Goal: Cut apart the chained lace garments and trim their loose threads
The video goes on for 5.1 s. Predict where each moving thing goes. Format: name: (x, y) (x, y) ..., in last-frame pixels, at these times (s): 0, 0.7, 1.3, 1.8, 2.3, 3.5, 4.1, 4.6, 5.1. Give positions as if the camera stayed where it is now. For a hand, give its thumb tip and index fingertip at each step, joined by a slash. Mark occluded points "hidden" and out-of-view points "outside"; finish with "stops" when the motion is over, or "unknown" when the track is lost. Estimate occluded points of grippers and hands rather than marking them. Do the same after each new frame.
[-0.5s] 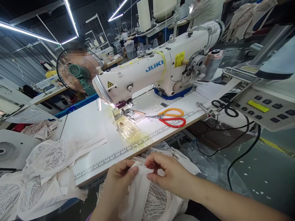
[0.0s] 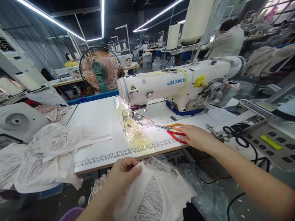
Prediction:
red and orange handled scissors: (172, 131) (169, 185) (170, 176) (171, 169) (161, 117) hidden (162, 117) (176, 128) (158, 180)
pale lace bra: (148, 195) (143, 198) (144, 199) (145, 195) (144, 192) (141, 195) (141, 193) (138, 191) (140, 195)
left hand: (145, 166)/(140, 171) (144, 171)/(140, 175) (145, 171)/(139, 175) (144, 168)/(140, 174) (135, 166)/(133, 169) (130, 170)/(130, 168) (131, 168)/(128, 167) (131, 168)/(128, 170) (138, 171)/(132, 173)
right hand: (185, 134)/(176, 132) (176, 210)/(173, 197) unknown

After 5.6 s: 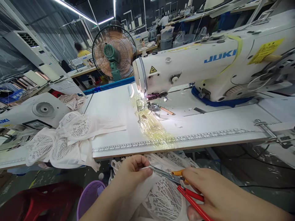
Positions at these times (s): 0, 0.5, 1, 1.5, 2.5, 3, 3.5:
red and orange handled scissors: (181, 182) (181, 179) (171, 185) (178, 189) (212, 189) hidden hidden
pale lace bra: (158, 195) (156, 194) (146, 204) (148, 210) (162, 204) (158, 207) (159, 206)
left hand: (159, 171)/(150, 169) (155, 170)/(148, 170) (137, 173)/(136, 171) (136, 175)/(136, 175) (153, 178)/(153, 168) (155, 179)/(154, 174) (148, 175)/(154, 183)
right hand: (182, 213)/(188, 195) (164, 195)/(172, 175) (155, 183)/(163, 183) (161, 184)/(168, 185) (187, 181)/(190, 187) unknown

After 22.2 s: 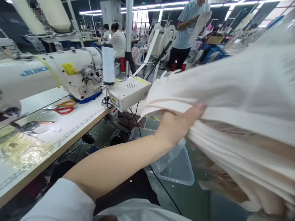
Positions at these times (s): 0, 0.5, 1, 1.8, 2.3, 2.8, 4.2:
stack of pale lace bras: (235, 123) (176, 143) (156, 152) (148, 145) stops
white lace bra: hidden (121, 147) (121, 147) (107, 159) (115, 173) (163, 166) (160, 144)
left hand: (205, 105)/(207, 106) (160, 132)/(160, 135) (145, 137)/(146, 141) (83, 176)/(94, 175) (94, 174)/(99, 181) (155, 178)/(159, 177) unknown

